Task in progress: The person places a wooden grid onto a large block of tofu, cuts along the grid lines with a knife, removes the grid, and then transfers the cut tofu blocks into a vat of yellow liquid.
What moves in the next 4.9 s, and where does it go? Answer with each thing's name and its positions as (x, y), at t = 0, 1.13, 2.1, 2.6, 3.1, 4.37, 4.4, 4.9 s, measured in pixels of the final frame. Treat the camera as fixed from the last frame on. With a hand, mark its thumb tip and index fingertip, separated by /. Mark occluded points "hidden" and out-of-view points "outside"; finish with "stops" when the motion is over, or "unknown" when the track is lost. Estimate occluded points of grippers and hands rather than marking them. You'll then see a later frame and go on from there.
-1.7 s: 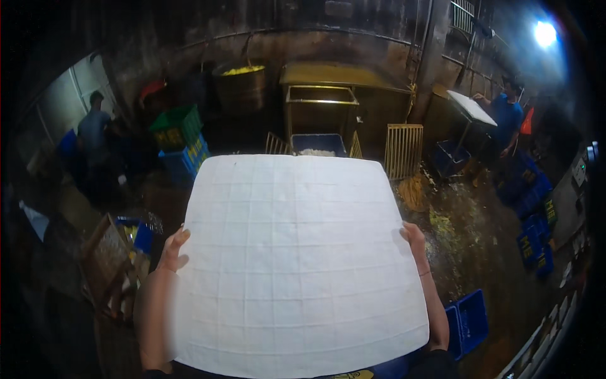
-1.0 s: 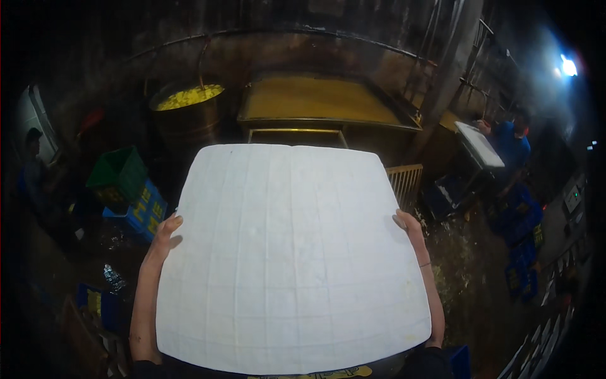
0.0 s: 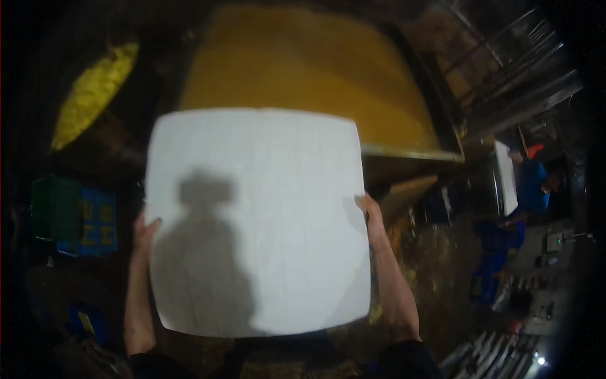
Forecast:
black-handled knife: hidden hidden (308, 323) (347, 315) (360, 304) (353, 174) (354, 179) (361, 275)
left hand: (158, 218)/(154, 201) (175, 312)/(162, 300) (256, 316)/(253, 314) (304, 293)/(316, 290) (156, 307)/(151, 305) (350, 148)/(340, 143) (350, 153)/(340, 147) (356, 251)/(347, 244)
right hand: (361, 198)/(350, 192) (225, 340)/(222, 333) (317, 325)/(312, 322) (352, 318)/(350, 313) (367, 319)/(364, 313) (352, 189)/(356, 176) (352, 198)/(357, 184) (356, 299)/(365, 280)

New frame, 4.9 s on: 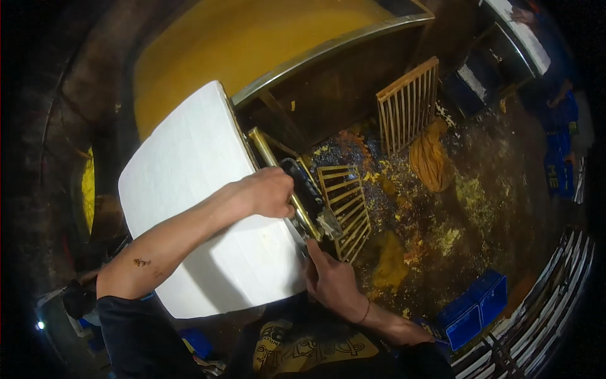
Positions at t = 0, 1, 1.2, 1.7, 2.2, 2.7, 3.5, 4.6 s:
black-handled knife: (305, 237) (254, 353) (257, 351) (139, 254) (126, 200) (147, 256) (231, 346) (312, 343)
slatted wooden cutting grid: (242, 280) (242, 280) (242, 280) (242, 280) (242, 280) (242, 280) (242, 280) (272, 321)
left hand: (287, 208)/(278, 202) (214, 289)/(226, 285) (172, 287)/(186, 275) (155, 262)/(167, 255) (141, 186)/(139, 171) (138, 223)/(144, 222) (261, 297)/(270, 306) (212, 359)/(199, 356)
right hand: (309, 269)/(311, 242) (267, 368)/(266, 356) (264, 365)/(264, 353) (145, 264)/(147, 256) (128, 208)/(130, 204) (151, 265)/(148, 259) (248, 366)/(251, 362) (319, 346)/(318, 342)

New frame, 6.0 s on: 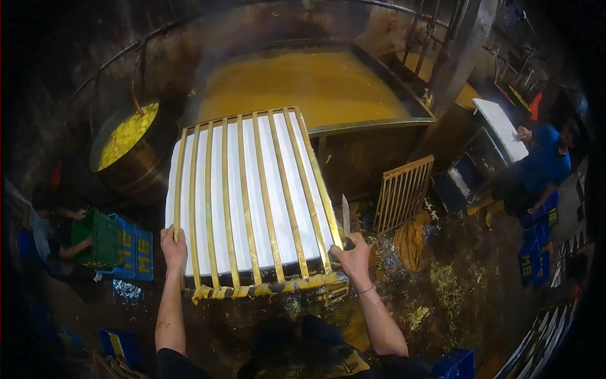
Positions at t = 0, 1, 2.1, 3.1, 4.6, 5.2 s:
black-handled knife: (347, 227) (358, 215) (299, 190) (297, 148) (243, 159) (234, 227)
left hand: (181, 230)/(178, 225) (187, 276)/(190, 275) (267, 217)/(263, 204) (247, 215)/(233, 186) (249, 210)/(235, 185) (218, 191)/(214, 176)
right hand: (335, 246)/(343, 236) (340, 238)/(347, 230) (296, 181)/(296, 183) (293, 146)/(296, 144) (236, 161)/(243, 159) (225, 229)/(230, 227)

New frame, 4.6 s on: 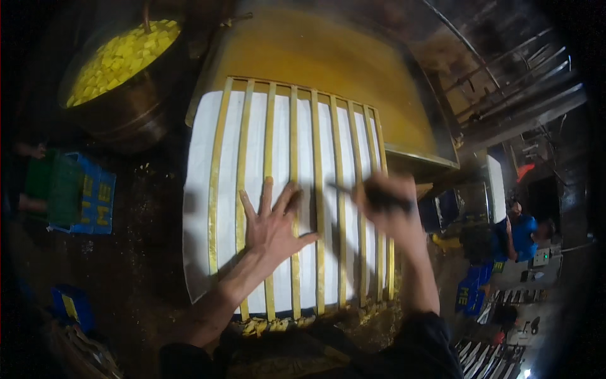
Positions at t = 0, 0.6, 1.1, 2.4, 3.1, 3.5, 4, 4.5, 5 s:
black-handled knife: (362, 195) (349, 295) (312, 194) (275, 77) (254, 73) (222, 262) (346, 128) (385, 58) (262, 359)
slatted wooden cutting grid: (301, 199) (301, 199) (301, 199) (301, 199) (301, 199) (301, 199) (294, 208) (310, 183) (177, 350)
left hand: (318, 236)/(298, 192) (280, 201)/(274, 173) (225, 185)/(219, 161) (242, 191)/(239, 165) (248, 192)/(243, 164) (226, 270)/(199, 233) (225, 329)/(223, 311) (275, 327)/(274, 312) (180, 340)/(169, 332)
right hand: (351, 194)/(359, 192) (334, 294)/(337, 289) (308, 194)/(314, 198) (266, 80)/(271, 78) (245, 76)/(249, 72) (220, 265)/(223, 263) (339, 143)/(345, 141) (389, 63)/(384, 60) (266, 373)/(251, 352)

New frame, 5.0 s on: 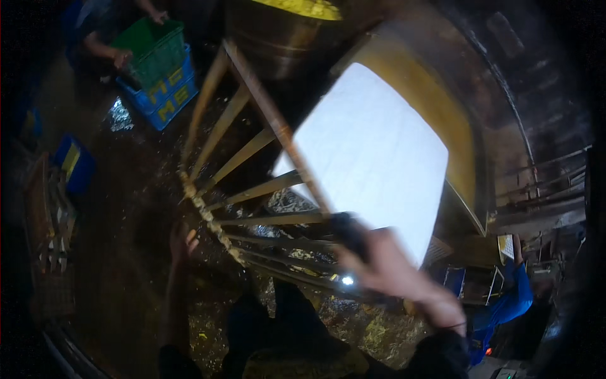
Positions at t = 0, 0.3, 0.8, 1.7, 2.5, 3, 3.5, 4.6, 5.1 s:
black-handled knife: (348, 235) (259, 215) (326, 254) (507, 261) (458, 161) (455, 162) (457, 161) (462, 149) (484, 188)
slatted wooden cutting grid: (260, 185) (244, 200) (266, 232) stops
slatted wooden cutting grid: hidden (343, 264) (343, 264) (459, 237) (392, 172) (385, 169) (392, 165) stops
left hand: (188, 236)/(183, 223) (209, 323)/(202, 317) (214, 354)/(209, 351) (404, 306)/(400, 303) (382, 230)/(371, 230) (376, 237)/(364, 240) (406, 253)/(400, 259) (423, 279)/(415, 279) (472, 205)/(467, 202)
right hand: (341, 253)/(338, 227) (252, 211)/(259, 207) (322, 258)/(333, 255) (509, 251)/(503, 245) (454, 168)/(450, 160) (453, 168)/(447, 161) (455, 166)/(448, 156) (462, 150)/(458, 146) (484, 182)/(480, 183)

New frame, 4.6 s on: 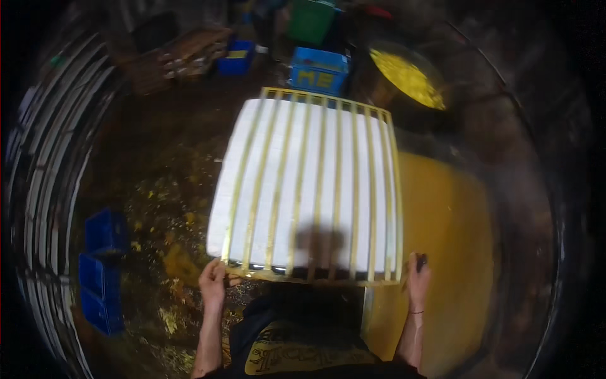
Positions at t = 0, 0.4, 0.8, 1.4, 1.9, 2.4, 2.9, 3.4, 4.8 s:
black-handled knife: (420, 262) (378, 292) (401, 125) (403, 266) (381, 110) (379, 165) (366, 231) (358, 105) (316, 97)
left hand: (222, 265)/(221, 259) (332, 276)/(333, 270) (328, 197)/(324, 173) (324, 205)/(320, 168) (330, 205)/(324, 171) (324, 203)/(317, 171) (326, 204)/(320, 172) (332, 205)/(328, 174) (255, 169)/(255, 150)
right hand: (417, 261)/(420, 257) (387, 286)/(380, 282) (399, 123)/(398, 125) (399, 261)/(401, 261) (371, 111)/(376, 111) (370, 165)/(370, 168) (356, 224)/(357, 226) (344, 106)/(348, 107) (308, 102)/(312, 101)

